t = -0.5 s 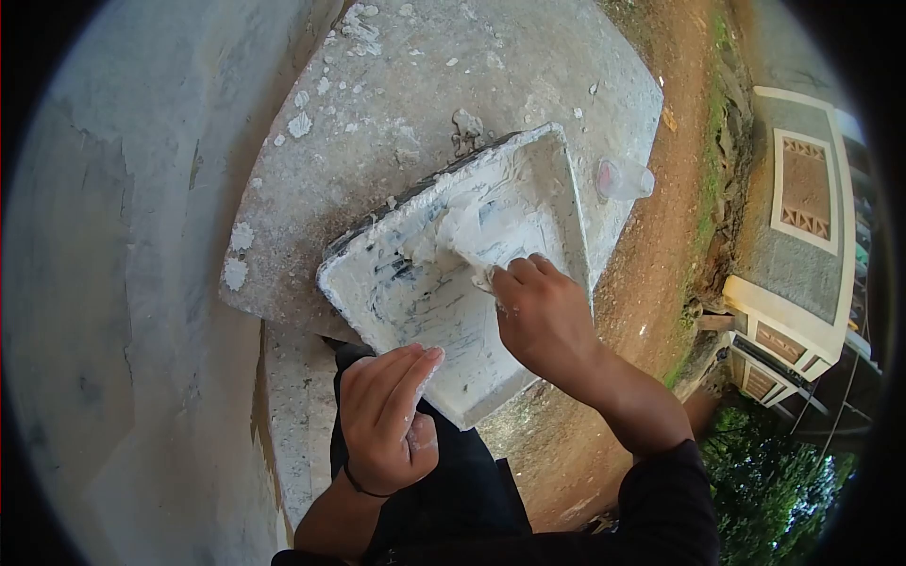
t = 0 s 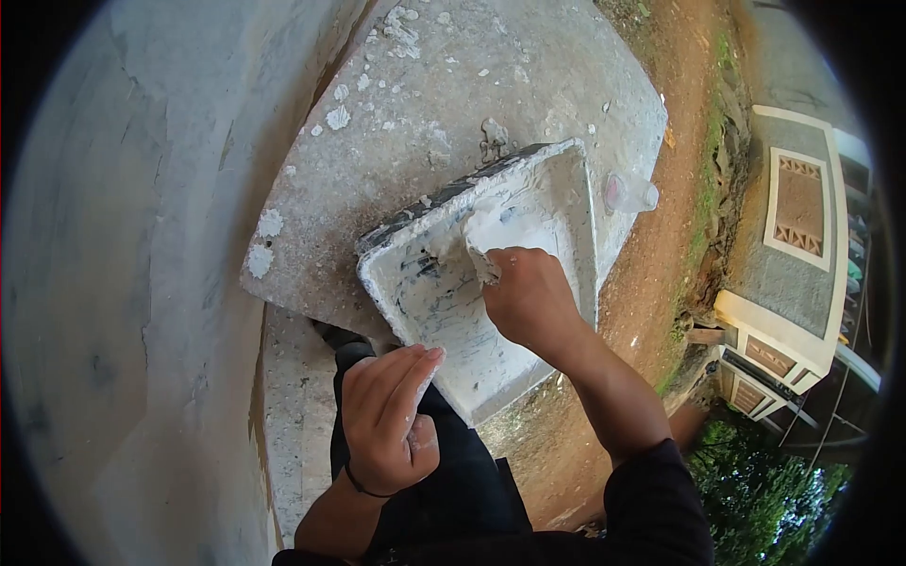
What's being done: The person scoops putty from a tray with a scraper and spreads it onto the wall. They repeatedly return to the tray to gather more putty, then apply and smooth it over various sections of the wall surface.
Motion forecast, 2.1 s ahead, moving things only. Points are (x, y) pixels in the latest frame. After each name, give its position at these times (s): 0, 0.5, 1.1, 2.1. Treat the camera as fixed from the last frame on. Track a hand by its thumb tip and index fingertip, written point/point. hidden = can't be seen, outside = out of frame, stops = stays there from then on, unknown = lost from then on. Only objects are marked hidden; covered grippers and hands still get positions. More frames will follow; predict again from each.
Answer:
putty-covered scraper: (481, 259) (528, 309) outside hidden
left hand: (416, 416)/(432, 352) (416, 459)/(425, 404) unknown
right hand: (494, 281)/(494, 273) (556, 304)/(547, 296) outside unknown

